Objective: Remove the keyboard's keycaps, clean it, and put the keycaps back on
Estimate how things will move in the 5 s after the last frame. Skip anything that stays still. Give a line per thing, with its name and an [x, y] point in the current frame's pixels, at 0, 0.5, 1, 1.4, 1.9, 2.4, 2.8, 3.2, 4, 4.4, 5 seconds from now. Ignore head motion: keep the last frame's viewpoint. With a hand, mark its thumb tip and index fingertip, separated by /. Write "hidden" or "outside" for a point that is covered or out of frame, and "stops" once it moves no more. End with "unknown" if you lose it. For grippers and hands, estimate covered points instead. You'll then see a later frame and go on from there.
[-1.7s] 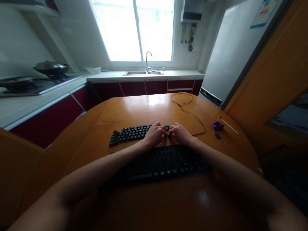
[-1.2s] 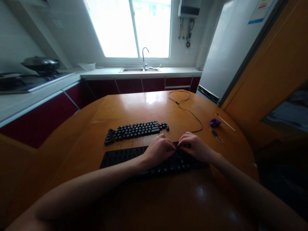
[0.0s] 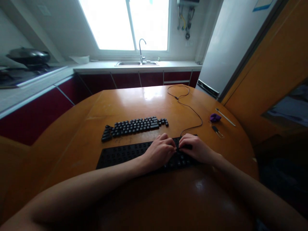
black keycap: [167, 124] [167, 124] [167, 124] [167, 124] [167, 124] [167, 124] [167, 125] [163, 126] [165, 127] [182, 135] [183, 145]
left hand: [176, 151]/[176, 155] [176, 151]/[175, 156] [175, 146]/[175, 149] [173, 144]/[174, 147] stops
right hand: [181, 149]/[181, 150] [181, 148]/[180, 151] [181, 150]/[181, 154] [183, 136]/[181, 137] [171, 121]/[173, 123] [169, 123]/[168, 122] [168, 124]/[166, 125] [165, 126]/[163, 127] [166, 129]/[164, 129] [184, 137]/[181, 136] [184, 147]/[185, 150]

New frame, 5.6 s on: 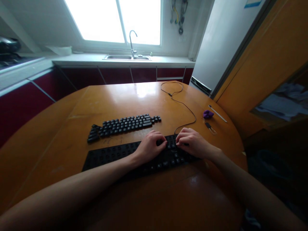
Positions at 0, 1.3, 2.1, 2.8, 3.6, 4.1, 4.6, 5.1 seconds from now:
black keycap: hidden [153, 122] [169, 134] [169, 141] [169, 142] [169, 143] [169, 143] hidden
black keycap: hidden [156, 120] [172, 133] [172, 140] [172, 141] [172, 141] [172, 142] hidden
left hand: [166, 142]/[166, 145] [153, 122]/[154, 124] [169, 133]/[169, 134] [169, 142]/[169, 142] [170, 144]/[169, 144] [169, 143]/[169, 145] [170, 145]/[167, 149] [152, 116]/[152, 115]
right hand: [178, 145]/[179, 148] [157, 123]/[157, 125] [174, 133]/[173, 134] [174, 141]/[173, 144] [175, 142]/[174, 145] [176, 143]/[174, 145] [174, 145]/[175, 147] [161, 118]/[159, 119]

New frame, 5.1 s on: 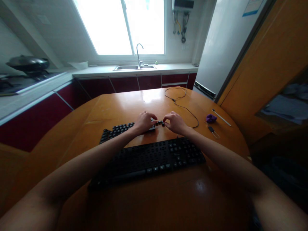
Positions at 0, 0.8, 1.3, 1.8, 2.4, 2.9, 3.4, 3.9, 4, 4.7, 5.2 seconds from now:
black keycap: [157, 123] [161, 122] [169, 140] [169, 141] [168, 142] [169, 141] hidden hidden hidden hidden hidden
black keycap: [160, 122] [164, 117] [172, 138] [172, 140] [171, 141] [171, 140] hidden hidden hidden hidden hidden
black keycap: [163, 124] [163, 124] [163, 124] [163, 124] [163, 124] [163, 124] [163, 124] [163, 124] [163, 124] [181, 126] [186, 134]
black keycap: [163, 122] [163, 122] [163, 122] [163, 122] [163, 122] [163, 122] [163, 122] [163, 122] [162, 121] [166, 123] [180, 138]
left hand: [156, 121]/[156, 120] [163, 123]/[163, 123] [170, 140]/[170, 141] [171, 142]/[171, 144] [170, 142]/[172, 145] [170, 141]/[172, 144] [169, 141]/[172, 143] [160, 119]/[162, 118] [162, 121]/[163, 120] [166, 122]/[166, 122] [178, 138]/[179, 138]
right hand: [164, 123]/[163, 123] [163, 116]/[163, 116] [173, 138]/[171, 140] [174, 139]/[173, 141] [173, 139]/[172, 143] [173, 139]/[172, 144] [179, 140]/[172, 144] [166, 125]/[163, 123] [164, 125]/[163, 125] [181, 125]/[181, 126] [185, 134]/[185, 134]

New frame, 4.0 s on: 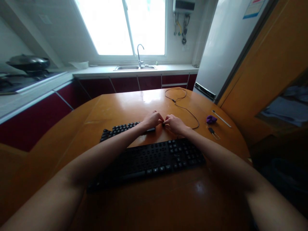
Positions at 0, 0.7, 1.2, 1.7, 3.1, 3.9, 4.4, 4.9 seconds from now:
black keycap: [164, 124] [182, 127] [187, 135] [183, 140] hidden hidden hidden hidden
black keycap: [162, 122] [166, 124] [180, 139] [180, 140] hidden hidden hidden hidden
left hand: [162, 122]/[163, 121] [166, 123]/[166, 122] [178, 139]/[179, 139] [178, 142]/[178, 144] [116, 137]/[120, 140] [114, 143]/[120, 147] [91, 176]/[102, 177] outside
right hand: [165, 126]/[163, 126] [181, 127]/[181, 127] [186, 135]/[186, 136] [184, 140]/[183, 141] [179, 146]/[181, 150] [178, 149]/[180, 153] [178, 148]/[181, 152] [181, 142]/[178, 142]

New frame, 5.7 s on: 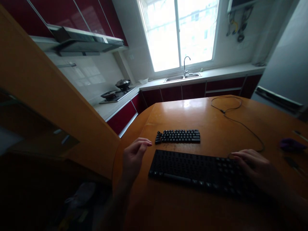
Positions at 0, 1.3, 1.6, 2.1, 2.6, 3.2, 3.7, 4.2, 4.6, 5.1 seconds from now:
wide black keycap: [158, 142] [158, 142] [159, 143] [154, 147] [156, 166] [156, 168] [156, 168] hidden hidden hidden
black keycap: hidden hidden hidden [162, 139] [161, 150] [160, 169] [161, 170] hidden hidden hidden
left hand: [146, 144]/[151, 148] [158, 143]/[158, 140] [158, 144]/[158, 143] [154, 150]/[154, 148] [155, 168]/[157, 168] [154, 169]/[157, 170] [152, 170]/[154, 174] [164, 141]/[164, 140] [166, 142]/[167, 143] [165, 145]/[165, 145]
right hand: [237, 160]/[232, 156] [188, 144]/[187, 146] [169, 142]/[170, 144] [162, 142]/[164, 144] [162, 151]/[161, 153] [162, 170]/[160, 172] [160, 174]/[162, 178] [169, 144]/[169, 146] [169, 143]/[169, 144] [170, 145]/[170, 147]

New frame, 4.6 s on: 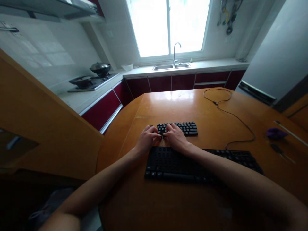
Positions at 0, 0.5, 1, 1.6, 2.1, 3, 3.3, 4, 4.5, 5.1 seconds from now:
black keycap: [161, 136] [161, 139] [162, 138] [164, 168] [164, 168] hidden hidden hidden hidden hidden
black keycap: [163, 136] [166, 139] [173, 160] [167, 169] [167, 168] hidden hidden hidden hidden hidden
black keycap: hidden hidden hidden hidden hidden [167, 136] [168, 135] [172, 166] [174, 169] hidden
black keycap: hidden hidden hidden hidden hidden [170, 136] [170, 135] [179, 165] [177, 169] hidden
left hand: [161, 137]/[162, 138] [161, 140]/[161, 141] [162, 140]/[162, 139] [163, 171]/[164, 173] [163, 169]/[164, 173] [165, 137]/[166, 135] [167, 136]/[168, 136] [172, 168]/[172, 170] [173, 170]/[172, 174] [173, 150]/[173, 151]
right hand: [165, 138]/[165, 138] [167, 140]/[167, 142] [174, 159]/[173, 163] [169, 169]/[168, 173] [168, 170]/[169, 175] [173, 140]/[171, 141] [171, 136]/[172, 138] [180, 164]/[179, 167] [178, 170]/[178, 175] [179, 160]/[178, 161]

